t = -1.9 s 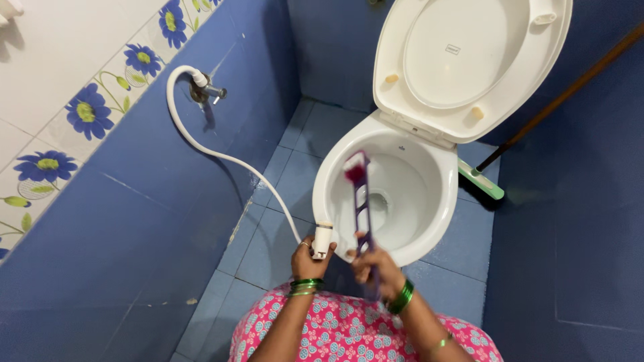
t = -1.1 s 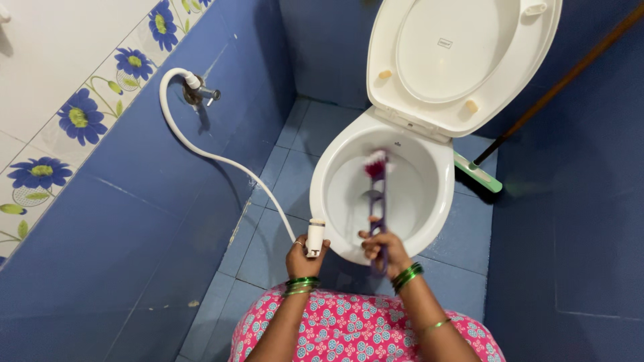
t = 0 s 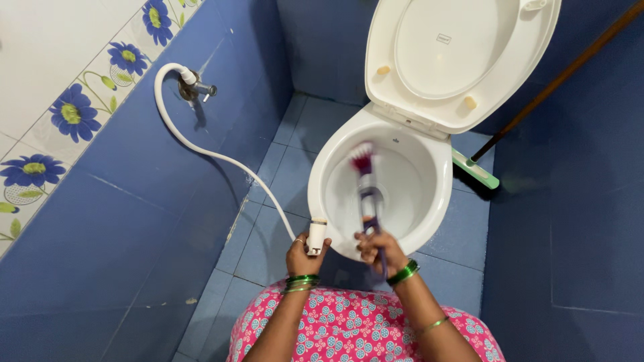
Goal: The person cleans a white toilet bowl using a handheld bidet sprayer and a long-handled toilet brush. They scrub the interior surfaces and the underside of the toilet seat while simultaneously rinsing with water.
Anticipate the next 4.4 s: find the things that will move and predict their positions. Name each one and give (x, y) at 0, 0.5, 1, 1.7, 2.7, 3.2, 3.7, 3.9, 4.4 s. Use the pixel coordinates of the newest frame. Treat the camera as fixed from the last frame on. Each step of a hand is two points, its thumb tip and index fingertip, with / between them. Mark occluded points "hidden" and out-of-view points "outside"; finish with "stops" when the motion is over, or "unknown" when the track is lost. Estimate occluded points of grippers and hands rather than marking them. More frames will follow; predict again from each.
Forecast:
purple long-handled toilet brush: (368, 204) (354, 211) (381, 200) (379, 201) (367, 205) (359, 210) (391, 160) (415, 171) (444, 174)
right hand: (366, 246)/(364, 222) (360, 255)/(355, 231) (378, 233)/(375, 212) (380, 228)/(376, 212) (368, 241)/(363, 222) (360, 255)/(356, 231) (404, 213)/(413, 196) (441, 227)/(444, 205) (481, 225)/(486, 205)

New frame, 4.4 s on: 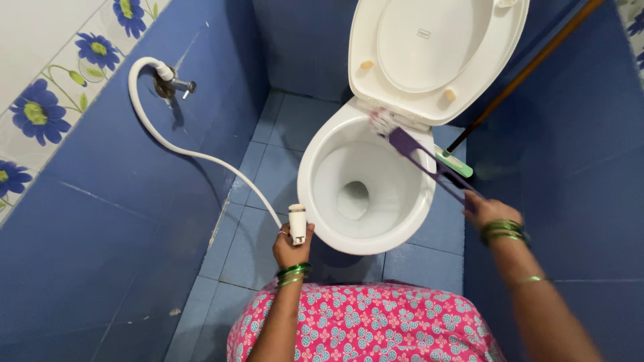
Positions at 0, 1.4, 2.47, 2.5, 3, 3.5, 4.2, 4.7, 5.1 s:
purple long-handled toilet brush: (427, 164) (413, 155) (443, 171) (445, 173) (444, 242) (444, 243) (377, 160) (380, 158) (357, 185)
left hand: (313, 225)/(297, 225) (318, 225)/(302, 223) (322, 230)/(303, 228) (322, 230)/(303, 228) (321, 230)/(301, 227) (309, 221)/(294, 224) (300, 221)/(289, 225) (306, 221)/(292, 227) (306, 220)/(292, 225)
right hand: (464, 211)/(467, 192) (448, 202)/(454, 178) (477, 227)/(489, 200) (480, 228)/(492, 202) (493, 297)/(497, 268) (493, 299)/(492, 268) (405, 211)/(413, 188) (400, 210)/(411, 188) (400, 234)/(402, 209)

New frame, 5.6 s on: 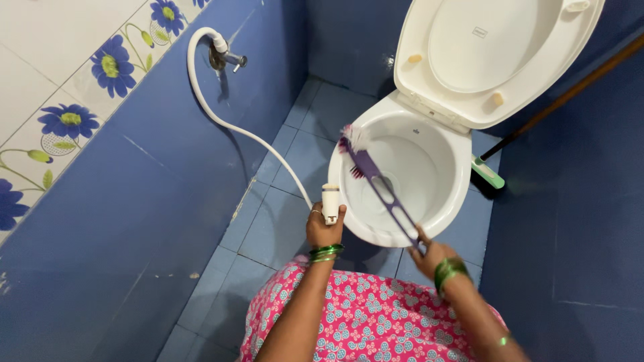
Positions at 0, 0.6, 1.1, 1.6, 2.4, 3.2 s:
purple long-handled toilet brush: (382, 190) (385, 187) (374, 191) (376, 186) (405, 155) (498, 255)
right hand: (410, 250)/(417, 229) (405, 244)/(414, 220) (393, 255)/(402, 228) (401, 258)/(404, 224) (421, 219)/(427, 187) (581, 351)/(557, 296)

